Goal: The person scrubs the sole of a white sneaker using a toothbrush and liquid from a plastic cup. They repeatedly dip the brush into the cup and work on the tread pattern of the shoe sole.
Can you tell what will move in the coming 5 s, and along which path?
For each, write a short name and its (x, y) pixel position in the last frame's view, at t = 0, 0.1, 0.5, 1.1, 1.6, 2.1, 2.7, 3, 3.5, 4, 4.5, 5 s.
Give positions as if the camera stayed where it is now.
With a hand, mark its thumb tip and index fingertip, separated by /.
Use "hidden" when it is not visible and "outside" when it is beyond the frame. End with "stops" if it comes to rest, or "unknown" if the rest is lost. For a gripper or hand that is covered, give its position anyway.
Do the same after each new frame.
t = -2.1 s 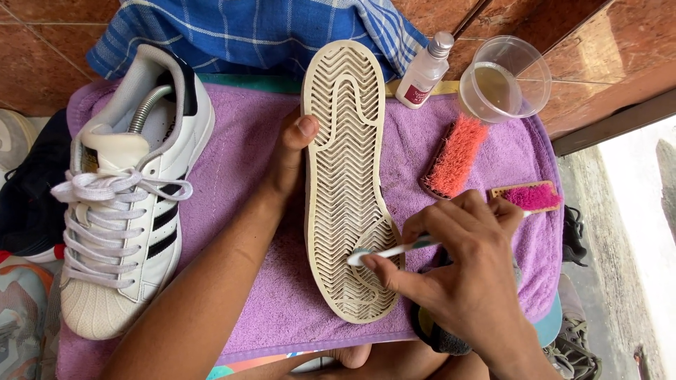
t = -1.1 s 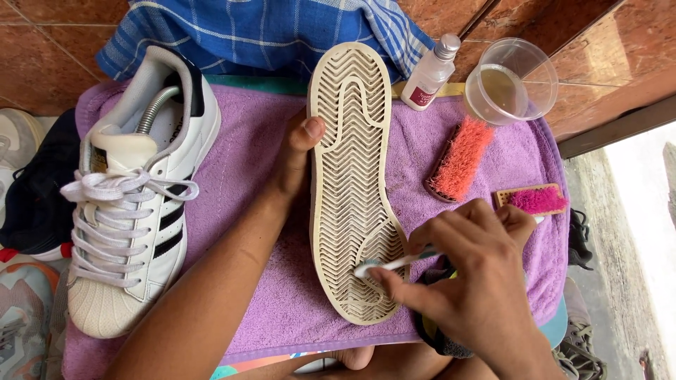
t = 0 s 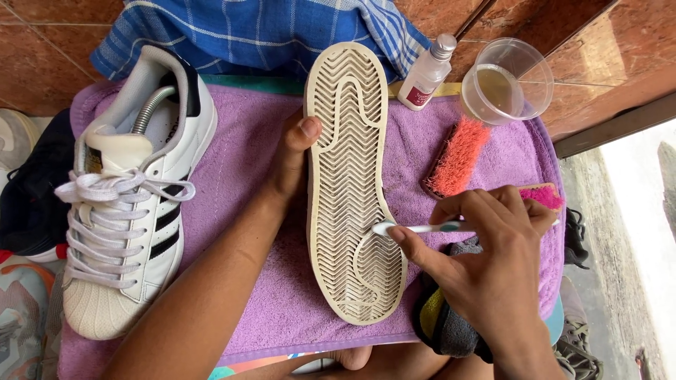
white and teal toothbrush: (465, 226) (480, 236) (475, 242) (465, 235) (462, 233) (469, 246) (464, 248) (460, 251) (447, 267) (454, 262) (449, 267) (470, 281)
left hand: (317, 125)/(350, 104) (318, 125)/(348, 105) (318, 124)/(351, 102) (317, 125)/(350, 102) (316, 123)/(350, 104) (317, 123)/(349, 105) (316, 123)/(350, 102) (315, 123)/(351, 102) (314, 122)/(351, 106) (309, 118)/(352, 97) (306, 113)/(345, 99) (303, 119)/(344, 98)
right hand: (391, 241)/(435, 233) (404, 254)/(445, 248) (402, 250)/(442, 252) (394, 236)/(437, 234) (394, 237)/(434, 234) (395, 264)/(435, 256) (403, 261)/(439, 249) (401, 268)/(440, 255) (396, 287)/(428, 279) (408, 272)/(435, 269) (404, 278)/(427, 271) (399, 310)/(448, 293)

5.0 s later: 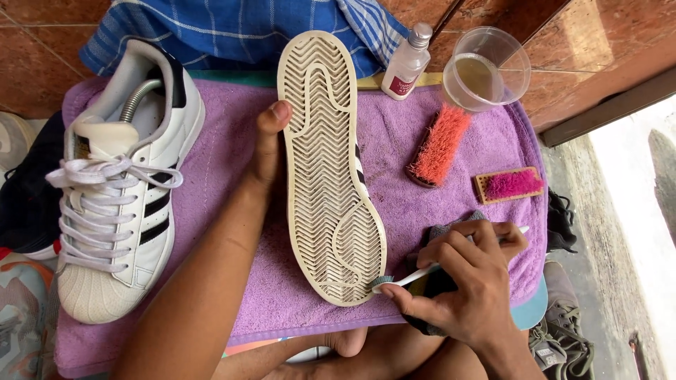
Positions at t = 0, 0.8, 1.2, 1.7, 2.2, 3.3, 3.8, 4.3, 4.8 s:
white and teal toothbrush: (449, 261) (435, 270) (445, 270) (435, 268) (424, 269) (420, 275) (430, 266) (435, 260) (421, 260)
right hand: (382, 290)/(429, 273) (367, 299)/(407, 281) (377, 295)/(419, 281) (360, 287)/(413, 280) (355, 293)/(406, 282) (355, 310)/(390, 291) (362, 288)/(399, 271) (364, 275)/(405, 264) (352, 283)/(393, 271)

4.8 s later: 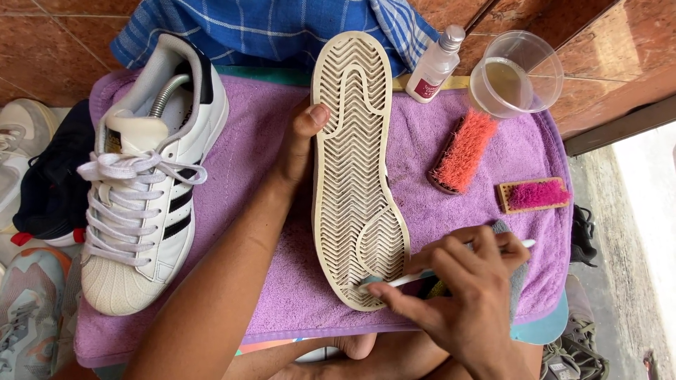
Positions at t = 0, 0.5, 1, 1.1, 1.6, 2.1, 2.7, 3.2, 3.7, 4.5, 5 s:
white and teal toothbrush: (445, 268) (458, 270) (457, 280) (458, 282) (432, 282) (424, 281) (451, 284) (489, 267) (455, 237) (462, 122) (436, 95)
left hand: (325, 112)/(357, 90) (326, 113)/(358, 92) (324, 114)/(358, 92) (325, 114)/(357, 93) (323, 112)/(358, 90) (326, 113)/(354, 93) (326, 113)/(356, 91) (326, 112)/(356, 89) (327, 114)/(357, 90) (331, 114)/(359, 106) (332, 116)/(366, 102)
right hand: (372, 288)/(415, 277) (380, 286)/(423, 276) (386, 302)/(426, 287) (389, 302)/(428, 287) (353, 298)/(398, 286) (347, 287)/(394, 286) (382, 302)/(422, 290) (414, 272)/(460, 265) (376, 267)/(420, 251) (394, 161)/(437, 138) (352, 143)/(398, 114)

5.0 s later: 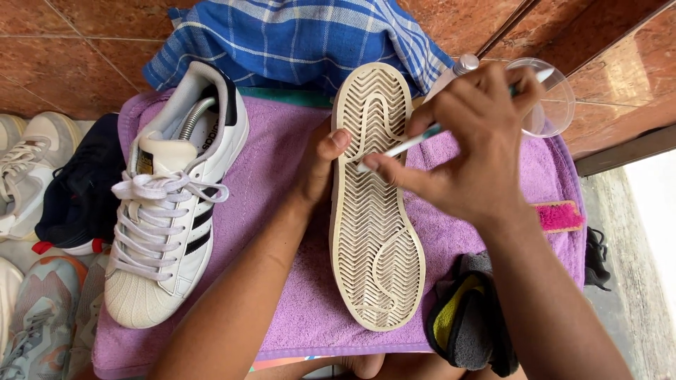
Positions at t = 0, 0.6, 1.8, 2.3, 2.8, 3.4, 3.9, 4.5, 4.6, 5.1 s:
white and teal toothbrush: (452, 122) (445, 109) (451, 126) (467, 118) (436, 138) (457, 121) (437, 129) (455, 125) (440, 131) (474, 113)
left hand: (349, 138)/(381, 124) (347, 131)/(360, 101) (331, 55)/(393, 67) (330, 47)/(397, 70) (333, 49)/(396, 75) (336, 46)/(398, 64) (327, 41)/(405, 51) (330, 40)/(393, 26) (331, 39)/(394, 24) (333, 42)/(396, 43)
right hand: (370, 166)/(414, 139) (367, 135)/(410, 124) (365, 178)/(414, 150) (375, 152)/(436, 134) (343, 190)/(396, 163) (372, 154)/(424, 138) (351, 174)/(398, 151) (363, 163)/(413, 145) (351, 174)/(400, 153) (387, 138)/(434, 119)

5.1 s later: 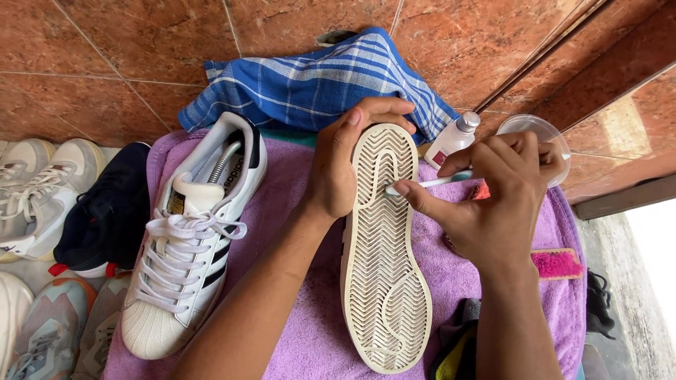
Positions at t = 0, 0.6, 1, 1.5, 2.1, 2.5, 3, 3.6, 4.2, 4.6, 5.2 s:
white and teal toothbrush: (476, 173) (465, 177) (476, 183) (482, 187) (474, 181) (469, 188) (479, 184) (478, 174) (478, 173) (472, 180) (470, 178)
right hand: (397, 190)/(440, 175) (392, 201)/(432, 183) (400, 209)/(448, 201) (403, 213)/(450, 204) (402, 206)/(449, 196) (404, 223)/(440, 208) (417, 204)/(454, 196) (414, 183)/(456, 184) (411, 182)/(455, 181) (411, 208)/(446, 191) (410, 200)/(444, 191)

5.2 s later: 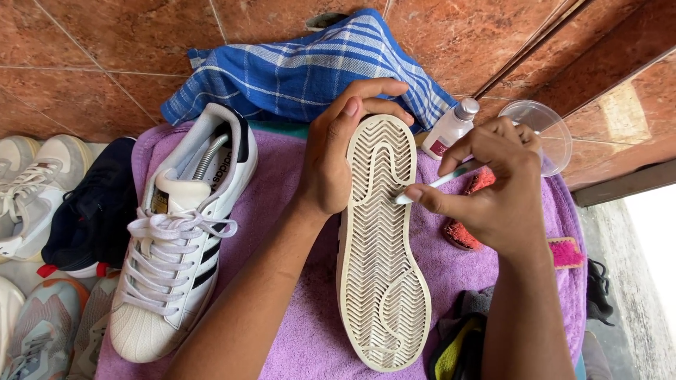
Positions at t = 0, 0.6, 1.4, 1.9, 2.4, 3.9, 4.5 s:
white and teal toothbrush: (469, 168) (449, 179) (464, 167) (458, 168) (451, 170) (465, 163) (592, 149)
right hand: (407, 192)/(442, 183) (393, 213)/(425, 196) (410, 183)/(442, 173) (396, 182)/(434, 175) (384, 188)/(428, 177) (418, 171)/(435, 170) (565, 143)/(567, 144)

